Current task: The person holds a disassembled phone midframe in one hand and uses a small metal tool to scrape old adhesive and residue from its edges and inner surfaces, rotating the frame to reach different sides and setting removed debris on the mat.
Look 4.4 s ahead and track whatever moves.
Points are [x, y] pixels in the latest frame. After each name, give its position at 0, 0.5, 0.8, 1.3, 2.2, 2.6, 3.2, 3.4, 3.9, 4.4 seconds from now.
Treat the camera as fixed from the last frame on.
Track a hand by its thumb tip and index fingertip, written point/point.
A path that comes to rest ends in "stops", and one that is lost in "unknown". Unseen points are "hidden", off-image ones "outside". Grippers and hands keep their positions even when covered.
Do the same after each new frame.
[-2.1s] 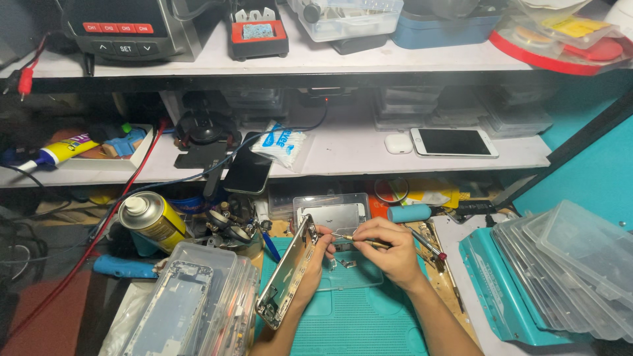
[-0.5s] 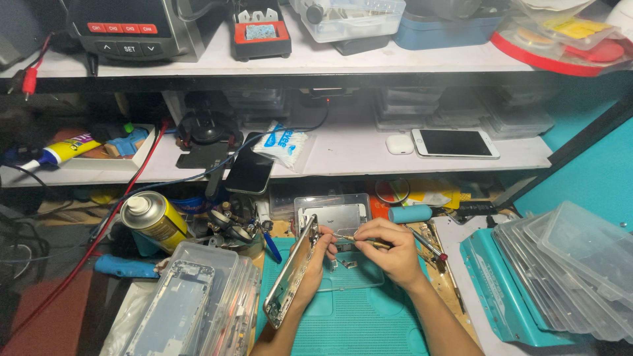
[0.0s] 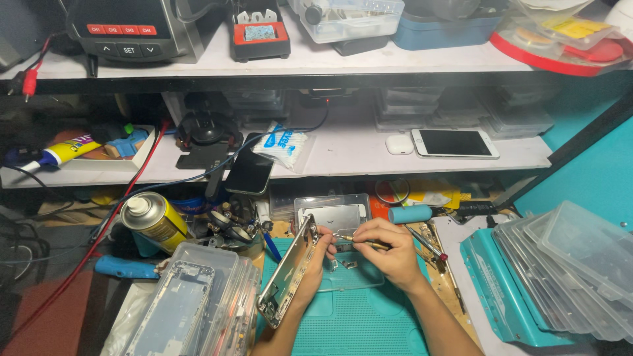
metal phone midframe: [289, 271] [293, 272] [292, 272] [287, 262] [276, 238] [279, 232] [264, 259] stops
thin metal scraping tool: [363, 242] [363, 243] [363, 242] [368, 237] [359, 243] [359, 240] [344, 253] stops
left hand: [328, 236]/[331, 232] [328, 237]/[333, 235] [328, 237]/[333, 235] [325, 233]/[329, 220] [319, 241]/[323, 238] [318, 227]/[332, 223] [308, 239]/[313, 228] [314, 240]/[317, 230] stops
right hand: [358, 247]/[357, 240] [358, 247]/[357, 240] [358, 246]/[357, 240] [362, 240]/[361, 233] [351, 249]/[350, 237] [355, 242]/[355, 230] [337, 253]/[334, 242] stops

